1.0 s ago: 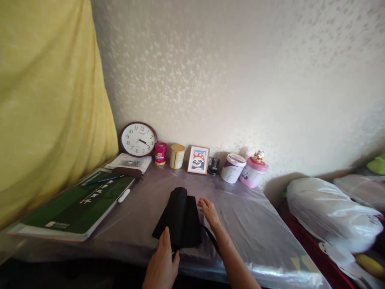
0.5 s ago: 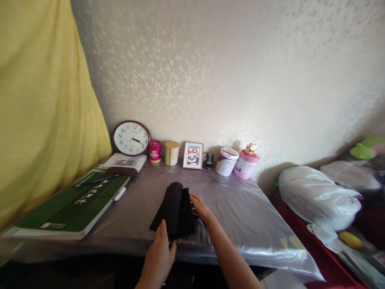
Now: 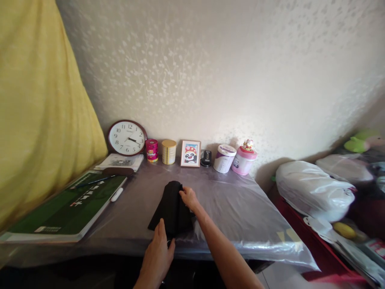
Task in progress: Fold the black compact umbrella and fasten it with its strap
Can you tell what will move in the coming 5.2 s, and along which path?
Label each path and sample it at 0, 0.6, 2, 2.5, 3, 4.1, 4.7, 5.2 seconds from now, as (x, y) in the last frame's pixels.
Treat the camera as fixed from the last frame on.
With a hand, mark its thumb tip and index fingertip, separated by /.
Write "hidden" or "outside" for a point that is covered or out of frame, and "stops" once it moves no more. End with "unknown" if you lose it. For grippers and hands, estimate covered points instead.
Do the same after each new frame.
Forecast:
black compact umbrella: (173, 210) (172, 209) (171, 212) (178, 211) (184, 210) (189, 208) (190, 211) (189, 213)
right hand: (181, 192)/(178, 194) (181, 192)/(179, 190) (172, 194)/(181, 187) (180, 193)/(185, 190) (192, 193)/(190, 191) (195, 193)/(194, 189) (194, 194)/(192, 194) (191, 197)/(193, 197)

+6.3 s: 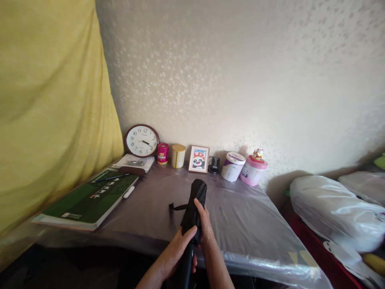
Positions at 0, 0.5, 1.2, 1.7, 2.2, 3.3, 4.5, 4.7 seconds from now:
black compact umbrella: (192, 214) (194, 214) (193, 215) (193, 215) (191, 217) (191, 221) (194, 225) (194, 224)
left hand: (194, 224)/(197, 229) (196, 241)/(184, 212) (195, 232)/(190, 219) (191, 233)/(185, 210) (180, 236)/(185, 213) (186, 235)/(184, 217) (184, 238)/(194, 225) (184, 239)/(194, 226)
right hand: (197, 201)/(194, 200) (196, 203)/(198, 200) (197, 204)/(194, 205) (196, 204)/(195, 202) (192, 208)/(203, 202) (190, 206)/(190, 210) (197, 217)/(198, 219) (195, 216)/(196, 218)

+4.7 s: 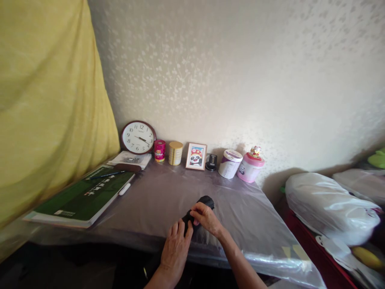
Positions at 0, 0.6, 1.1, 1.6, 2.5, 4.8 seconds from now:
black compact umbrella: (189, 221) (189, 219) (188, 225) (188, 223) (186, 217) (191, 203)
left hand: (180, 235)/(189, 222) (182, 236)/(190, 220) (167, 249)/(179, 223) (165, 248)/(181, 223) (173, 233)/(172, 220) (182, 223)/(181, 223)
right hand: (191, 213)/(192, 215) (188, 212)/(186, 212) (194, 213)/(185, 208) (199, 213)/(193, 214) (224, 218)/(220, 216) unknown

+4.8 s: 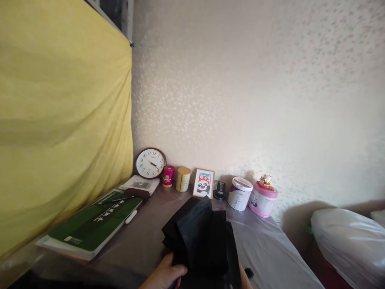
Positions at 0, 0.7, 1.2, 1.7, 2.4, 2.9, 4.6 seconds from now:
black compact umbrella: (197, 239) (200, 247) (206, 257) (205, 259) (204, 262) (202, 263) (197, 254)
left hand: (187, 266)/(185, 265) (178, 278)/(183, 250) (178, 287)/(184, 254) outside/(184, 258) outside/(184, 265) outside/(189, 264) outside/(178, 258)

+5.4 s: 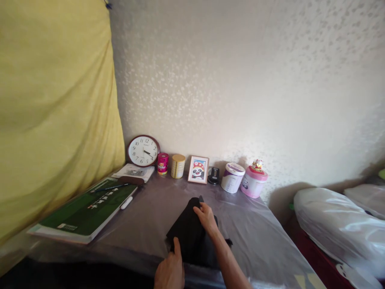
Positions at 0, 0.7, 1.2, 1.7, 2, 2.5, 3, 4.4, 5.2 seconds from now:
left hand: (176, 265)/(175, 239) (180, 261)/(182, 240) (177, 263)/(187, 235) (175, 263)/(186, 235) (175, 262)/(186, 233) (177, 264)/(185, 231) (180, 258)/(183, 231) (182, 264)/(190, 238) (180, 261)/(186, 232)
right hand: (195, 207)/(195, 204) (183, 215)/(180, 220) (184, 229)/(179, 229) (190, 208)/(185, 208) (201, 200)/(199, 199) (220, 225)/(217, 227) (219, 221)/(216, 225) (183, 210)/(181, 209) (189, 211)/(185, 207)

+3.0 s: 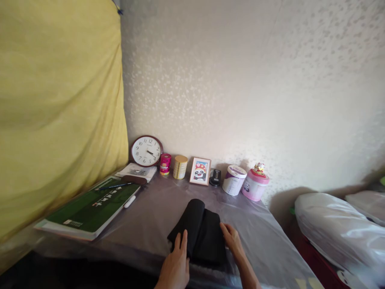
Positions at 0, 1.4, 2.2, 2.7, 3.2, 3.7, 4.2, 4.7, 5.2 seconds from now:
left hand: (182, 258)/(185, 231) (184, 263)/(192, 238) (182, 260)/(188, 232) (182, 257)/(184, 231) (183, 242)/(178, 222) (181, 244)/(178, 224) (179, 255)/(181, 230) (179, 257)/(182, 234) (181, 262)/(192, 235)
right hand: (221, 222)/(218, 226) (186, 210)/(184, 209) (191, 211)/(187, 207) (208, 202)/(206, 202) unknown

